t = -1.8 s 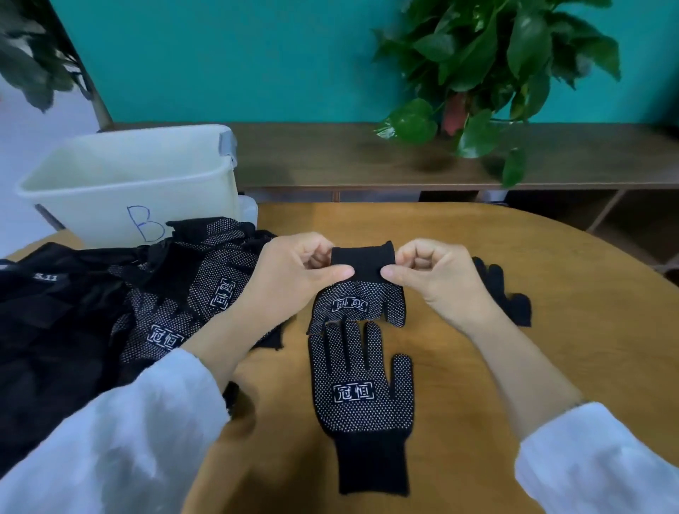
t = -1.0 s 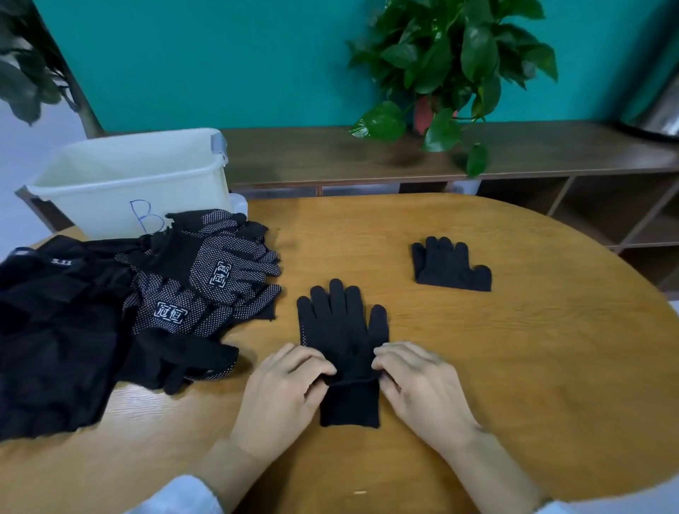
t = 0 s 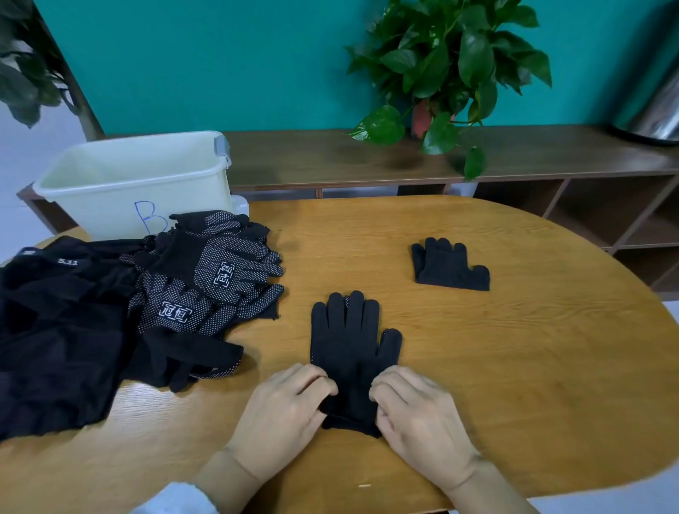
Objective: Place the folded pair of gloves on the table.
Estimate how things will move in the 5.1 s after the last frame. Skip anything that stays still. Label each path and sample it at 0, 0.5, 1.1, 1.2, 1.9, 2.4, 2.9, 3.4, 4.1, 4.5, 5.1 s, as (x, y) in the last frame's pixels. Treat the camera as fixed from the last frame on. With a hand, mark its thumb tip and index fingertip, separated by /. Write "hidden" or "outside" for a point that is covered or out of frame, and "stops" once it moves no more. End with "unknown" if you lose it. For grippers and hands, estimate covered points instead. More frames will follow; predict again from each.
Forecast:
black dotted work glove: (350, 360) (343, 366) (357, 375) (357, 375) (357, 375) (357, 375) (378, 382) (378, 387) (365, 350) (364, 340) (369, 341)
left hand: (315, 420)/(334, 398) (320, 412)/(337, 407) (339, 332)/(330, 297) (337, 340)/(325, 314) (350, 346)/(334, 307) (370, 432)/(360, 374) (371, 427)/(372, 412) (362, 426)/(361, 383) (343, 358)/(333, 341) (363, 378)/(360, 336) (362, 372)/(357, 343)
right hand: (391, 399)/(376, 404) (390, 410)/(376, 406) (339, 330)/(342, 294) (336, 335)/(338, 297) (378, 351)/(381, 305) (420, 402)/(417, 350) (402, 426)/(397, 373) (417, 408)/(408, 384) (387, 358)/(405, 335) (367, 372)/(370, 330) (381, 376)/(386, 336)

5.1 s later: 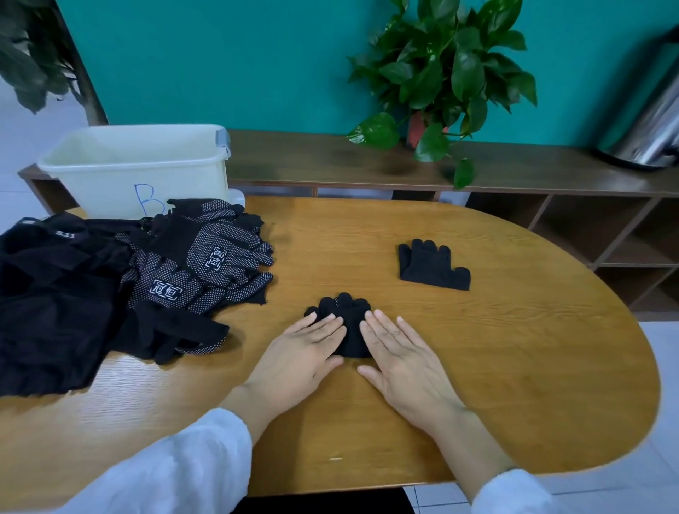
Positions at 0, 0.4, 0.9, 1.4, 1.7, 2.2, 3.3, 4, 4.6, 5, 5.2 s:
black dotted work glove: (349, 323) (344, 317) (358, 279) (421, 211) (435, 220) (422, 271) (455, 262) (467, 240) stops
left hand: (342, 356)/(340, 331) (336, 340)/(339, 319) (332, 278)/(345, 261) (386, 224)/(409, 194) (402, 238)/(425, 209) (395, 288)/(417, 258) (452, 273)/(462, 256) (444, 256)/(446, 230) (282, 314)/(286, 295) (164, 266)/(152, 240) (171, 263)/(156, 238)
right hand: (360, 361)/(367, 325) (373, 345)/(361, 309) (391, 285)/(378, 257) (450, 226)/(444, 193) (463, 232)/(456, 203) (449, 284)/(441, 255) (492, 283)/(482, 266) (482, 266)/(479, 253) (345, 314)/(343, 299) (210, 253)/(211, 233) (177, 231)/(184, 210)

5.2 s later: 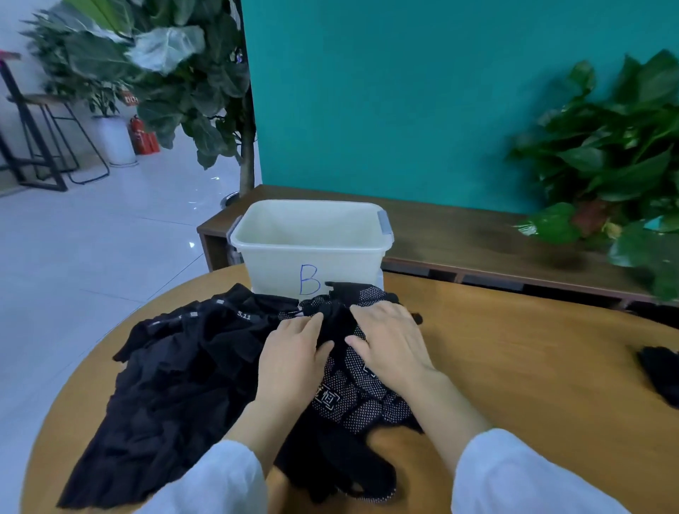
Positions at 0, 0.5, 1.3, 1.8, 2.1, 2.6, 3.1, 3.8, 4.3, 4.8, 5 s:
black dotted work glove: (345, 334) (342, 335) (470, 424) (561, 464) (549, 456) (599, 468) (577, 354) outside stops
left hand: (325, 356)/(315, 326) (328, 359)/(323, 341) (468, 372)/(460, 365) outside (632, 441)/(651, 450) (601, 417)/(595, 417) (561, 337)/(562, 333) outside outside/(536, 454) outside/(509, 476) (421, 474)/(417, 443)
right hand: (344, 328)/(350, 302) (350, 325)/(353, 324) (554, 392)/(554, 395) (648, 427)/(630, 420) outside outside (622, 353)/(659, 362) outside unknown

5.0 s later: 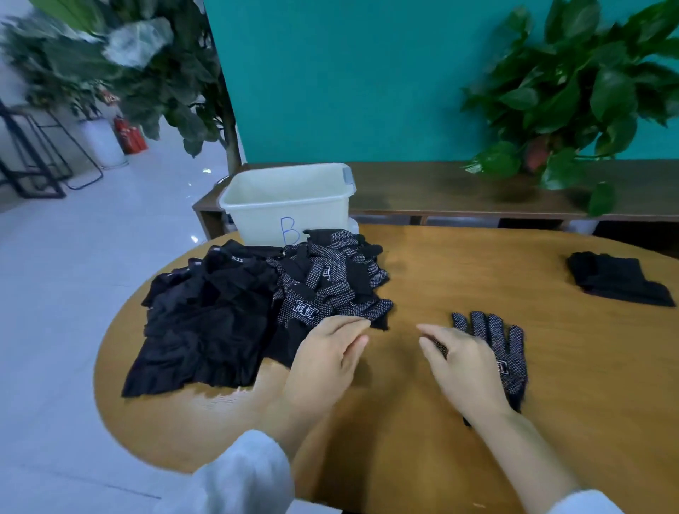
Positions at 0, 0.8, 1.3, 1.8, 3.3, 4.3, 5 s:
black dotted work glove: (289, 341) (297, 336) (308, 383) (318, 389) (390, 299) (529, 323) (599, 349)
left hand: (365, 334)/(367, 322) (270, 342)/(279, 330) (267, 336)/(286, 326) (304, 365)/(294, 351) (370, 264)/(357, 283) (517, 267)/(474, 291) (582, 370)/(593, 364)
right hand: (422, 343)/(417, 328) (298, 339)/(309, 325) (336, 401)/(323, 389) (334, 349)/(335, 344) (410, 254)/(419, 261) (544, 264)/(565, 292) (622, 381)/(619, 370)

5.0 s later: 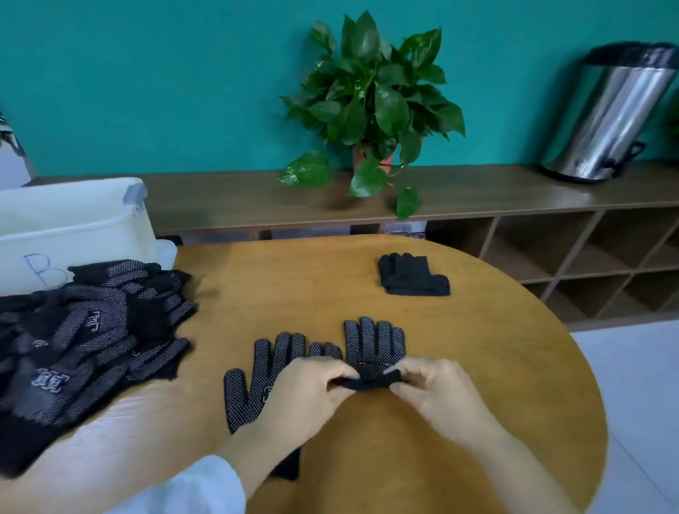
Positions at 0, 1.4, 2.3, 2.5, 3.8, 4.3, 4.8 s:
black dotted work glove: (371, 358) (374, 399) stops
black dotted work glove: (50, 382) (50, 382) (50, 382) (50, 382) (59, 483) (47, 466) (46, 391)
left hand: (356, 384)/(364, 376) (362, 391)/(356, 346) outside/(10, 436) outside/(11, 442) outside outside outside
right hand: (389, 387)/(385, 377) (365, 384)/(377, 346) (62, 483)/(66, 466) (12, 474)/(17, 469) outside (45, 455)/(32, 474) (8, 358)/outside

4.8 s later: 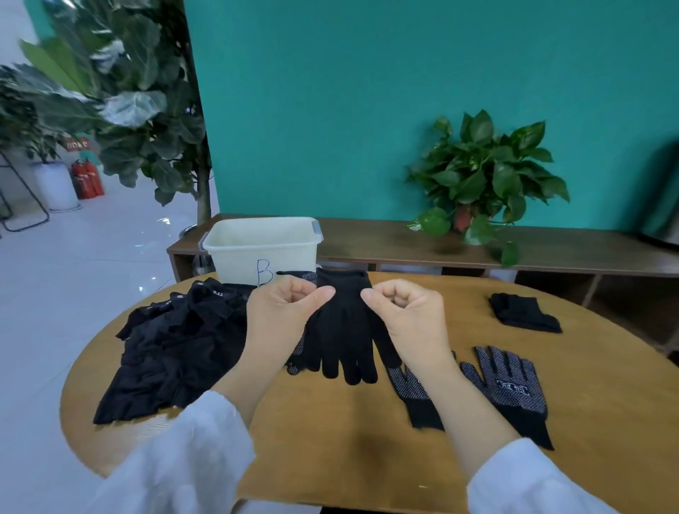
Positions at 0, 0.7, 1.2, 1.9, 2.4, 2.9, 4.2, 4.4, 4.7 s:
black dotted work glove: (345, 323) (389, 330) (475, 340) (527, 295) (532, 335) (534, 368) (525, 366) (534, 367) (534, 367)
left hand: (330, 288)/(319, 294) (376, 295)/(390, 295) (453, 311)/(443, 314) (506, 282)/(500, 282) (505, 350)/(494, 352) (499, 407)/(500, 408) (476, 400)/(487, 406) (484, 373)/(499, 367) (521, 382)/(507, 352)
right hand: (365, 292)/(364, 299) (399, 304)/(402, 282) (483, 315)/(496, 323) (530, 285)/(534, 291) (530, 355)/(542, 354) (535, 427)/(527, 410) (534, 421)/(516, 410) (533, 379)/(521, 359) (517, 369)/(510, 349)

